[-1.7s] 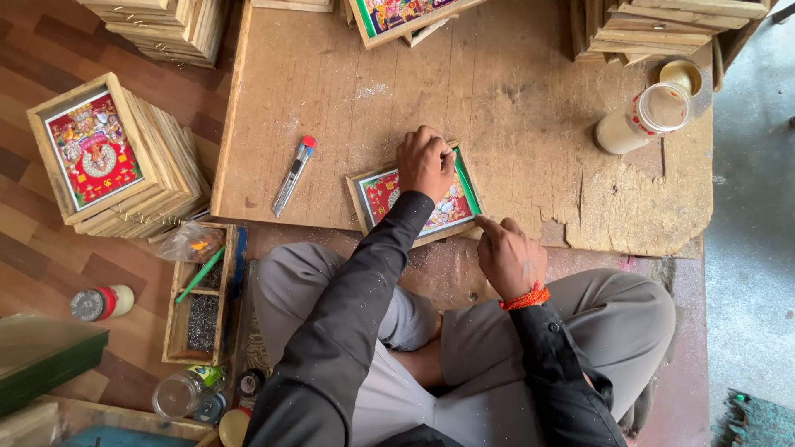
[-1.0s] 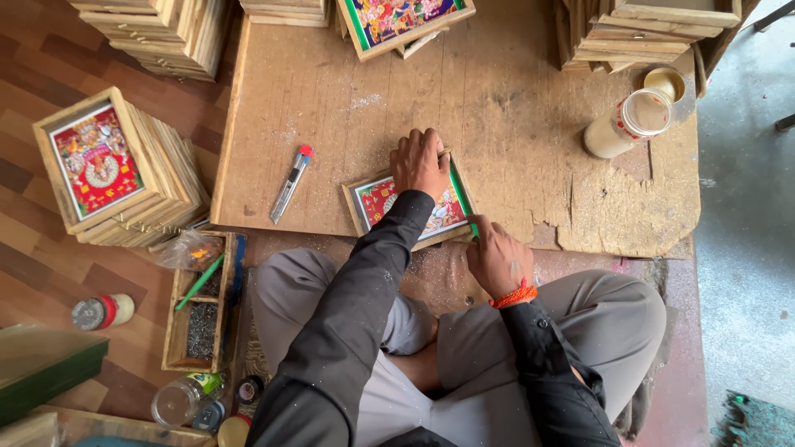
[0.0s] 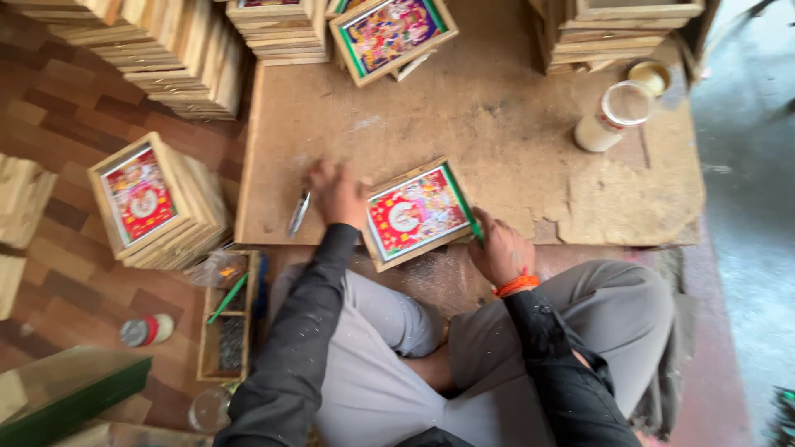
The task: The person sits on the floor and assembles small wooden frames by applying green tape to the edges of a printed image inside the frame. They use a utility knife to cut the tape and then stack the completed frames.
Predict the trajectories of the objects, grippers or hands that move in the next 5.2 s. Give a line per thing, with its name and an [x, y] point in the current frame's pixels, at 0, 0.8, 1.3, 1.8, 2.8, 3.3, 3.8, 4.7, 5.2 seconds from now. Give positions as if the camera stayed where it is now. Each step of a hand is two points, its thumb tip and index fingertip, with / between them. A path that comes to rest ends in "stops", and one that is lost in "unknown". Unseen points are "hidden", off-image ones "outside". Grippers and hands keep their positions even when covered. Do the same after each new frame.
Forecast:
utility knife with red cap: [302, 205] [443, 180] [470, 186] [332, 172] [312, 180] stops
roll of green tape: [478, 233] [485, 236] [482, 239] [481, 241] [483, 215] [481, 216] [481, 229] [480, 259] [478, 238]
left hand: [366, 182]/[354, 162] [455, 175]/[440, 167] [482, 184]/[464, 175] [335, 176]/[331, 156] [443, 244]/[423, 246] [468, 242]/[459, 219] [464, 194]/[455, 196] [450, 182]/[443, 182] [436, 163]/[423, 155]
right hand: [475, 241]/[475, 207] [475, 240]/[477, 208] [476, 242]/[474, 209] [478, 245]/[475, 208] [483, 213]/[505, 179] [479, 216]/[503, 178] [474, 229]/[479, 218] [476, 270]/[471, 237] [482, 247]/[474, 212]

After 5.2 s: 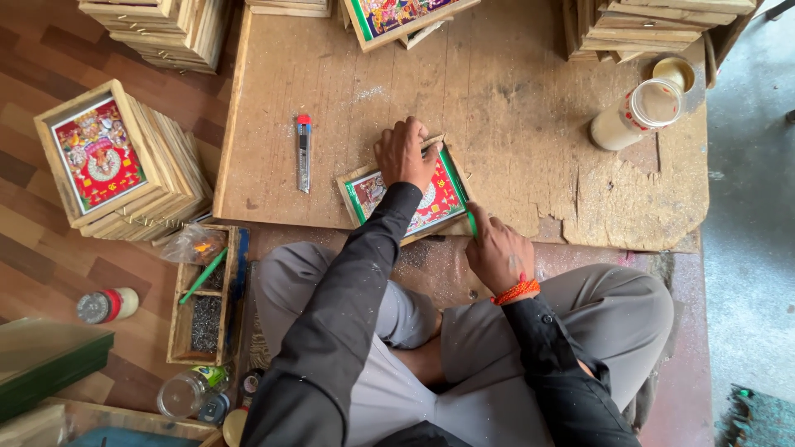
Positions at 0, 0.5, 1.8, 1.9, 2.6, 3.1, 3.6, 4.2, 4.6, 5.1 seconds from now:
utility knife with red cap: [303, 153] [303, 153] [305, 139] [306, 137] [455, 160] [458, 165] [464, 163] [323, 134] [299, 152] [299, 152]
left hand: [435, 143]/[422, 134] [409, 160]/[439, 147] [315, 142]/[291, 118] [315, 141]/[294, 118] [459, 157]/[446, 144] [462, 150]/[451, 149] [472, 151]/[459, 147] [323, 131]/[319, 116] [419, 190]/[446, 187] [434, 197]/[461, 201]

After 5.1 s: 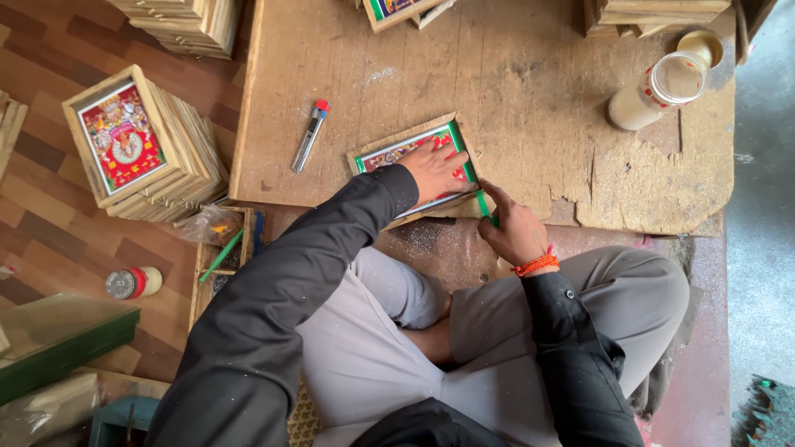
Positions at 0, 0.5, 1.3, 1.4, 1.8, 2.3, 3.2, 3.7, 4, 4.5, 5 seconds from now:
roll of green tape: [492, 219] [517, 189] [499, 196] [498, 194] [505, 191] [545, 176] [497, 200] [493, 209] stops
wooden frame with red picture: [415, 171] [412, 174] outside stops
wooden frame with red picture: [121, 137] [121, 137] [121, 137] [129, 135] [199, 83] [434, 138] [420, 177] stops
left hand: [447, 181]/[474, 186] [414, 217]/[426, 202] [252, 127]/[218, 102] [215, 145]/[179, 132] [249, 120]/[231, 102] [378, 126]/[384, 129] [471, 194]/[475, 190] [463, 161]/[454, 161] [461, 139]/[454, 139] [463, 141]/[456, 141] [456, 128]/[444, 115]
right hand: [486, 225]/[483, 180] [516, 181]/[544, 148] [494, 192]/[517, 150] [495, 190]/[516, 149] [503, 187]/[528, 149] [547, 171]/[599, 144] [485, 203]/[522, 148] [482, 205]/[490, 190] [489, 216]/[485, 195] [484, 215]/[482, 189] [485, 213]/[496, 176]

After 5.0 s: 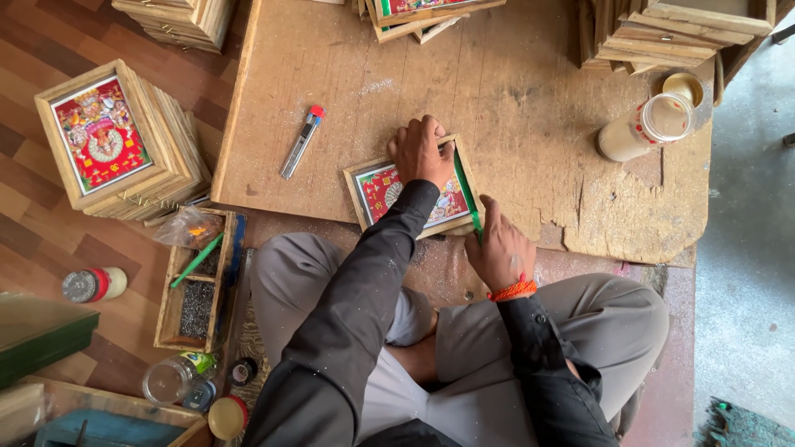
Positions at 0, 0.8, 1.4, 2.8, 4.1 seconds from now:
utility knife with red cap: [301, 142] [301, 142] [362, 115] [455, 165] [294, 139]
left hand: [446, 143]/[437, 130] [448, 165]/[434, 119] [369, 125]/[358, 117] [459, 160]/[448, 147] [432, 195]/[463, 197]

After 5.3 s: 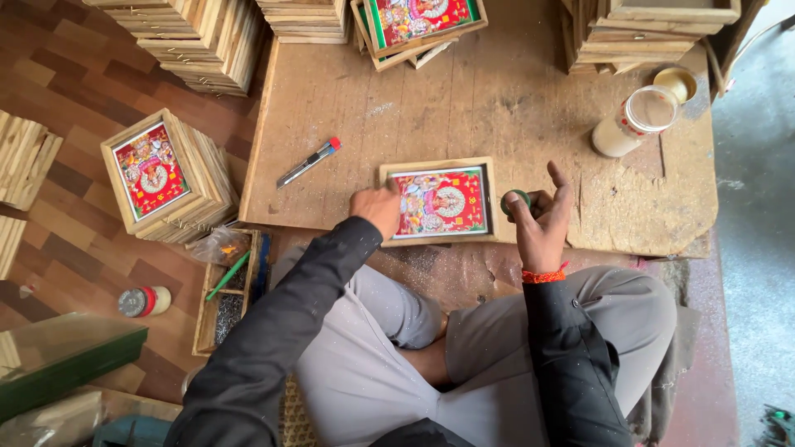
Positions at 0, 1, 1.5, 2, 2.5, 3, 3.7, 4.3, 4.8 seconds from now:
utility knife with red cap: [309, 161] [309, 161] [309, 161] [309, 161] [309, 161] [309, 161] [331, 154] [483, 170] [488, 175]
roll of green tape: [515, 204] [501, 264] [500, 258] [499, 251] [499, 245] [498, 242] [497, 242] [491, 238] [488, 236]
left hand: [388, 210]/[385, 176] [474, 175]/[468, 173] [478, 180]/[472, 180] [475, 171]/[466, 163] [439, 177]/[461, 162] [461, 222]/[486, 223] [336, 156]/[333, 144] [492, 162]/[478, 152] [495, 165]/[483, 157]
right hand: [515, 195]/[552, 165] [497, 263]/[496, 248] [502, 269]/[498, 234] [504, 255]/[497, 223] [499, 254]/[500, 212] [496, 250]/[496, 210] [498, 251]/[496, 206] [493, 250]/[490, 208] [491, 250]/[489, 208]

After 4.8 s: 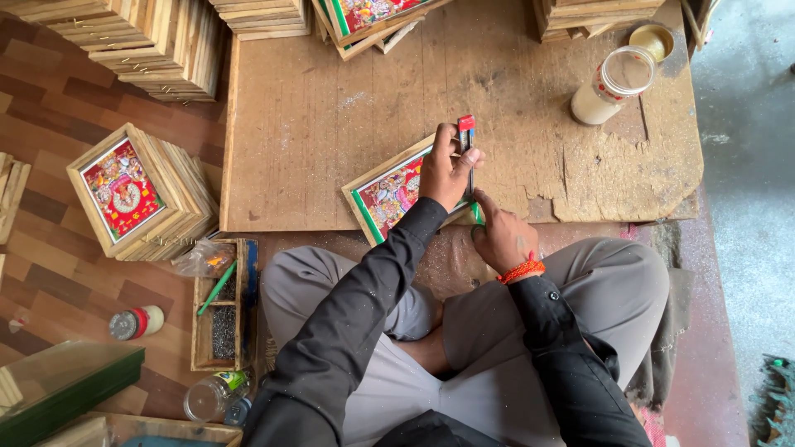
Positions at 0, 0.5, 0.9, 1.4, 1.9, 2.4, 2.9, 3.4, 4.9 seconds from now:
utility knife with red cap: [468, 156] [473, 155] [376, 130] [311, 170] stops
roll of green tape: [478, 217] [479, 217] [477, 220] [480, 223] [482, 218] [481, 204] [472, 213] [489, 187] [489, 187]
wooden frame with red picture: [409, 192] [409, 192] [409, 192] [409, 192] [409, 193] [390, 23] [373, 4] [373, 4] [367, 55]
left hand: [477, 145]/[464, 138] [482, 150]/[467, 139] [389, 138]/[378, 128] [441, 201]/[468, 196] [439, 237]/[441, 212] [393, 82]/[402, 59] [304, 163]/[295, 150] [380, 140]/[367, 124] [337, 131]/[336, 121]
right hand: [482, 231]/[476, 189] [482, 231]/[477, 188] [484, 231]/[479, 186] [482, 231]/[479, 187] [480, 213]/[508, 164] [488, 197]/[522, 149] [478, 208]/[492, 165] [516, 76]/[537, 53] [459, 29]/[456, 35]

